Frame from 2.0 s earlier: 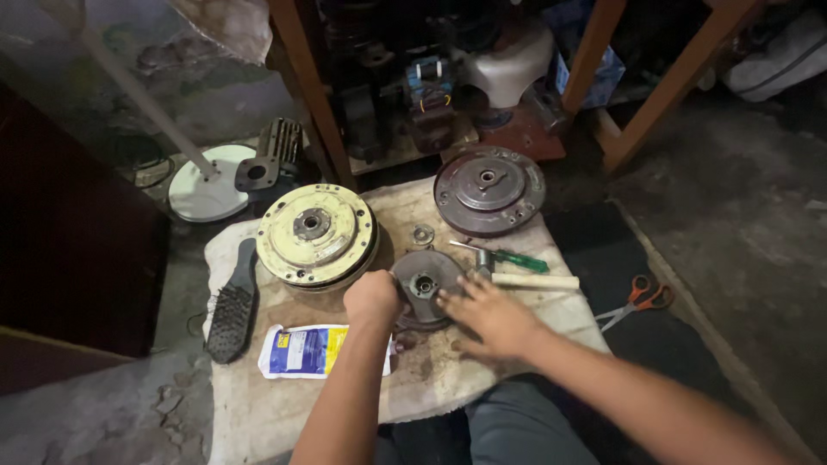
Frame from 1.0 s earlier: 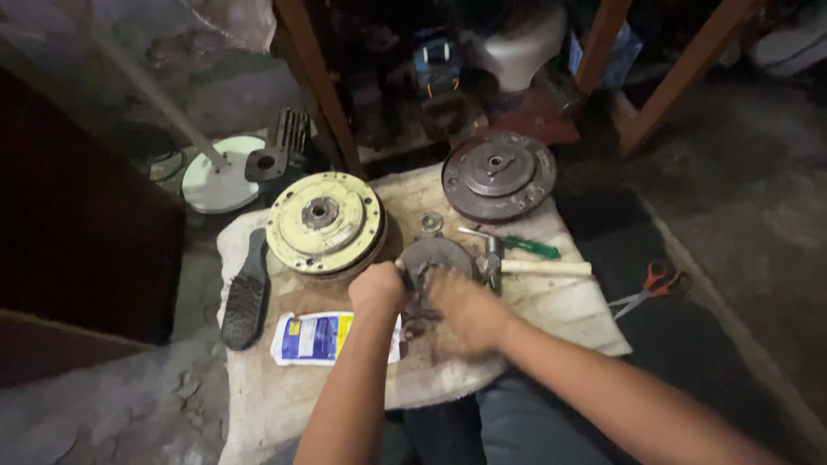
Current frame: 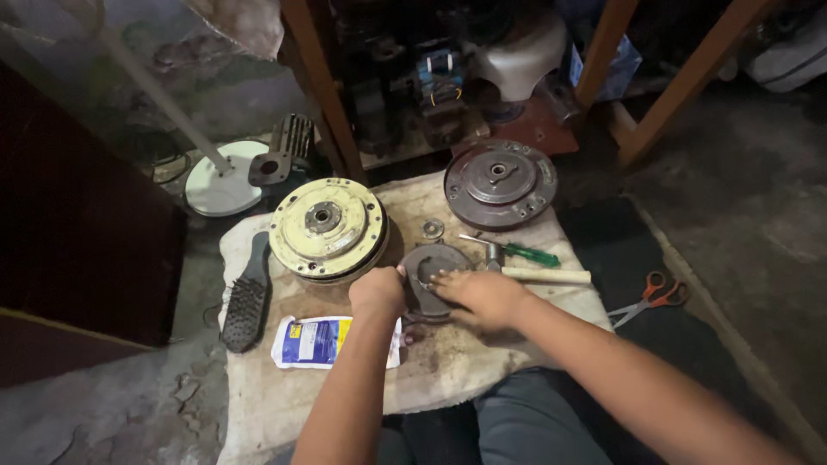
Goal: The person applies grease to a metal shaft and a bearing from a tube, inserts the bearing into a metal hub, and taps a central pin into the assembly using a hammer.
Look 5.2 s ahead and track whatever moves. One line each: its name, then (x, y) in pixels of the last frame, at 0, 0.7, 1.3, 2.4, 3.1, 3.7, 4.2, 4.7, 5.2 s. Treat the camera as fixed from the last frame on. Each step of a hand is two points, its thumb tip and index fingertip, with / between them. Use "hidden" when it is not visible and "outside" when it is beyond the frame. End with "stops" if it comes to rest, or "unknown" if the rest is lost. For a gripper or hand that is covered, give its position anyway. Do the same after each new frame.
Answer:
dark round metal hub: (433, 278) (439, 277) (441, 278) (411, 234) (387, 236) (395, 245) stops
small ball bearing: (434, 279) (434, 279) (434, 279) (434, 279) (434, 279) (441, 278) (449, 276) (439, 259) hidden
dark piece of sandpaper: (435, 300) (528, 249) (535, 259) (517, 250) (516, 251) (523, 252) (491, 252) (459, 246) (466, 251)
left hand: (402, 275)/(394, 292) (435, 329)/(441, 266) (444, 316)/(449, 247) (387, 226)/(388, 204) (412, 267)/(420, 246) (457, 306)/(448, 291) (458, 290)/(451, 258) (448, 271)/(441, 237) (445, 254)/(428, 231)
right hand: (455, 322)/(436, 287) (526, 259)/(518, 241) (535, 271)/(527, 252) (521, 272)/(522, 258) (521, 273)/(521, 260) (526, 273)/(526, 260) (476, 259)/(478, 236) (449, 255)/(454, 235) (451, 246)/(463, 228)

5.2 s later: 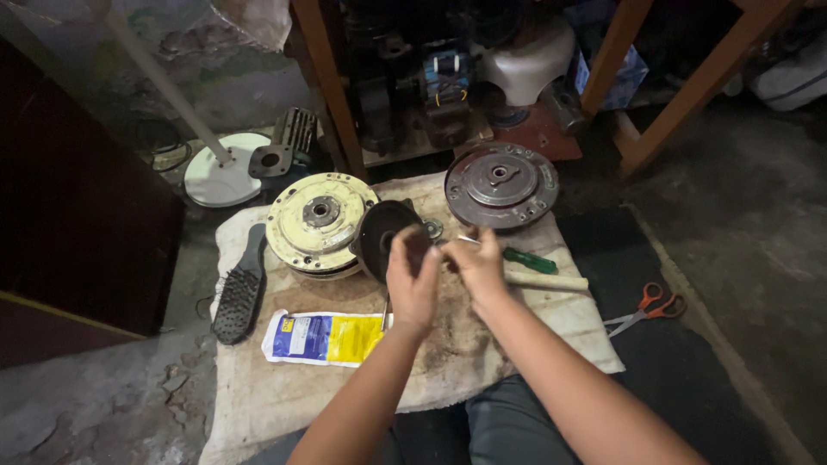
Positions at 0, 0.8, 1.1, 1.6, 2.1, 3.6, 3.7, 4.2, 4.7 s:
blue and yellow grease tube: (326, 338) (326, 338) (326, 338) (314, 333) (318, 345) (340, 340) (351, 324) (422, 302) (430, 302)
left hand: (440, 254)/(424, 229) (419, 250)/(435, 240) (427, 291)/(421, 280) (388, 358)/(404, 330) (391, 358)/(403, 332) (361, 322)/(372, 287) (375, 306)/(378, 269) (423, 299)/(422, 267) (433, 300)/(417, 267)
right hand: (447, 246)/(460, 228) (442, 268)/(448, 262) (466, 244)/(477, 231) (447, 283)/(440, 266) (515, 279)/(507, 267) (510, 287)/(498, 279) (515, 290)/(503, 283) (518, 289)/(507, 280) (452, 267)/(440, 240)

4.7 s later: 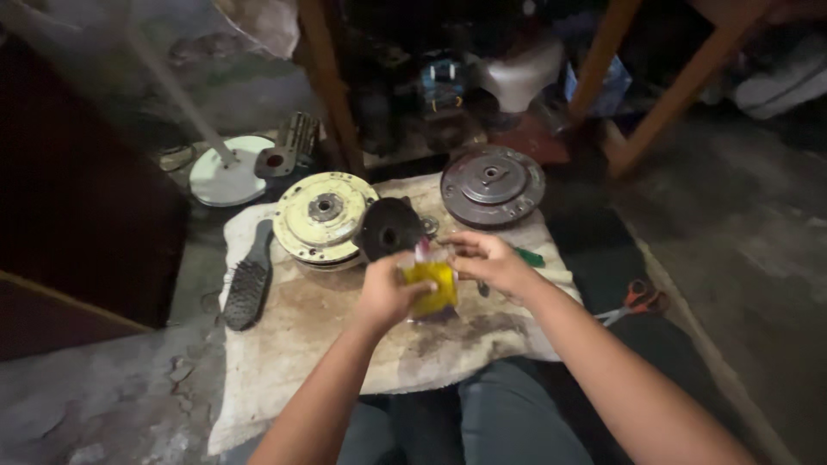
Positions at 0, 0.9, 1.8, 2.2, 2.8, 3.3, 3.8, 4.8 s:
blue and yellow grease tube: (430, 289) (423, 275) (410, 276) (413, 289) (416, 294) (413, 295) (406, 309) (311, 300)
left hand: (432, 293)/(418, 264) (409, 275)/(411, 252) (403, 268)/(404, 240) (405, 255)/(404, 244) (414, 262)/(415, 251) (412, 260)/(415, 249) (412, 255)/(413, 251) (366, 294)/(383, 281)
right hand: (450, 263)/(440, 240) (438, 267)/(436, 257) (422, 261)/(422, 247) (422, 254)/(426, 243) (425, 257)/(423, 242) (420, 261)/(423, 253) (414, 261)/(421, 247) (483, 291)/(479, 243)

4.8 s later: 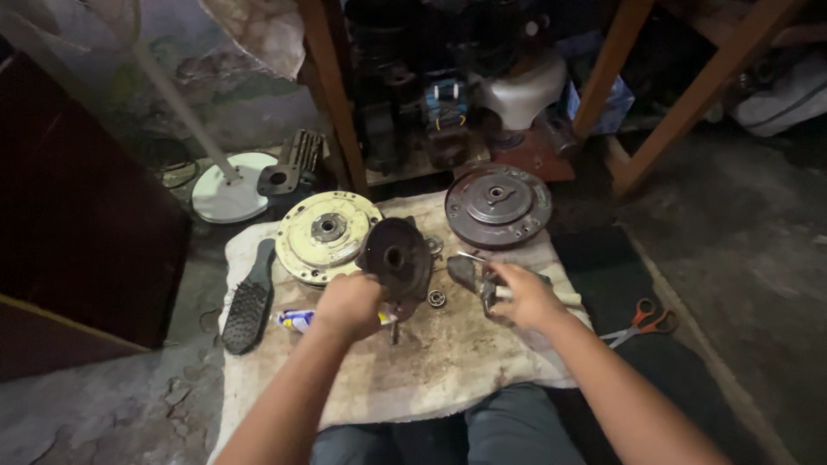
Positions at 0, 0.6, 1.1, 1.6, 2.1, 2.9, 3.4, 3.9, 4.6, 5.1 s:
blue and yellow grease tube: (317, 320) (355, 346) (359, 345) (363, 344) (359, 348) stops
small ball bearing: (437, 298) (437, 298) (437, 298) (437, 298) (437, 298) (443, 294) (441, 292) (438, 287) stops
left hand: (374, 314)/(391, 301) (442, 354)/(432, 339) (434, 351)/(431, 327) (437, 340)/(432, 325) (434, 341)/(432, 323) (447, 317)/(437, 311) (437, 291)/(431, 291) (426, 287)/(423, 278) (439, 290)/(430, 276) (441, 287)/(435, 268)
right hand: (494, 311)/(490, 261) (516, 300)/(520, 264) (511, 297)/(511, 256) (513, 297)/(511, 259) (450, 304)/(444, 268) (451, 301)/(467, 248) (452, 305)/(466, 251) (449, 305)/(442, 267) (452, 306)/(441, 275) (457, 300)/(457, 262)

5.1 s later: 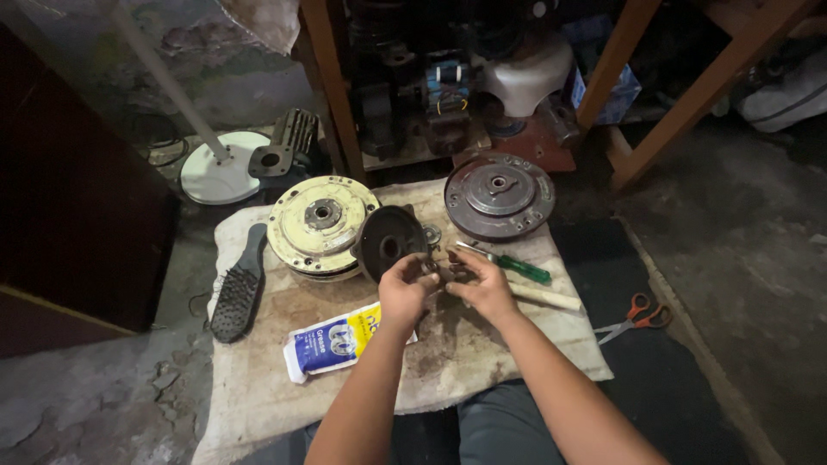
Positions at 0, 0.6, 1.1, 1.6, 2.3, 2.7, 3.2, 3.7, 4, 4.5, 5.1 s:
small ball bearing: (433, 271) (410, 267) (412, 265) (432, 270) (423, 264) (433, 263) (432, 261) (434, 254) (428, 255) (436, 263) (437, 263)
left hand: (434, 277)/(429, 259) (429, 265)/(420, 255) (427, 272)/(418, 251) (438, 271)/(428, 264) (426, 274)/(419, 253) (432, 274)/(432, 251) (428, 271)/(431, 250) (419, 252)/(439, 243) (413, 249)/(436, 238) (423, 253)/(451, 246) (423, 251)/(437, 259)
right hand: (450, 290)/(451, 252) (451, 287)/(452, 249) (450, 290)/(450, 251) (450, 306)/(443, 250) (447, 295)/(451, 246) (445, 301)/(436, 254) (469, 291)/(459, 232) (472, 291)/(434, 233) (484, 297)/(432, 248) (469, 293)/(436, 253) (473, 294)/(431, 240)

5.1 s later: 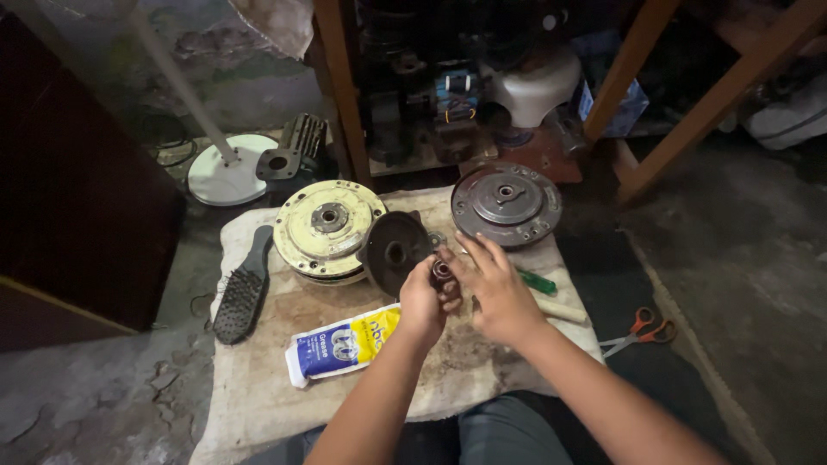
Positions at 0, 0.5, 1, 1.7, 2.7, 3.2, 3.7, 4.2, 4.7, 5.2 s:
small ball bearing: (442, 270) (440, 276) (437, 281) (443, 286) (432, 286) (440, 282) (442, 289) (443, 296) (460, 296) (509, 284)
left hand: (429, 258)/(443, 266) (426, 260)/(447, 273) (423, 257)/(441, 279) (413, 253)/(453, 287) (403, 250)/(441, 287) (408, 249)/(446, 278) (412, 252)/(450, 278) (414, 258)/(453, 286) (428, 261)/(457, 295) (395, 280)/(370, 276)
right hand: (478, 302)/(438, 247) (493, 290)/(451, 252) (494, 295)/(458, 243) (493, 293)/(452, 248) (506, 300)/(459, 283) (493, 296)/(450, 266) (481, 316)/(434, 281) (480, 315)/(458, 302) (467, 312)/(461, 273) (500, 300)/(518, 243)

